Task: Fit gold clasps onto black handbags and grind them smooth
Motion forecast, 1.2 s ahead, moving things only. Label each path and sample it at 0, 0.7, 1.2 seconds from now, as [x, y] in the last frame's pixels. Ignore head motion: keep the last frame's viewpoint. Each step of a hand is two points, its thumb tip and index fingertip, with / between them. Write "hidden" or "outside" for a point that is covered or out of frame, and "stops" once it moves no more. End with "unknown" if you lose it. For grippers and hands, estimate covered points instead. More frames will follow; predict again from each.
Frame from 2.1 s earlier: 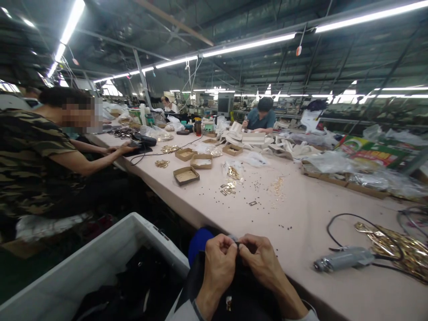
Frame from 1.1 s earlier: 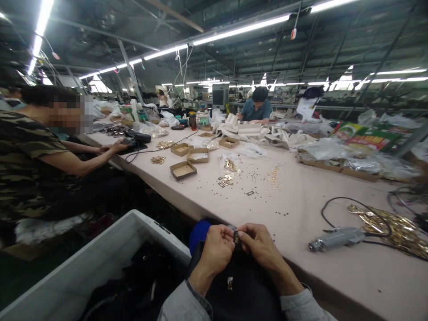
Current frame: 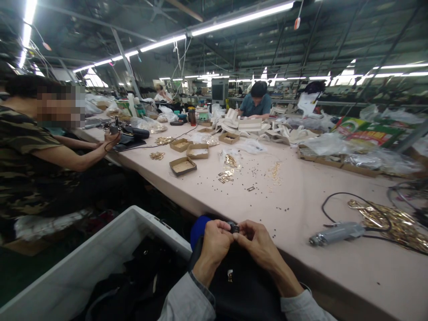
left hand: [232, 239]/[230, 229] [236, 238]/[236, 234] [236, 243]/[239, 238]

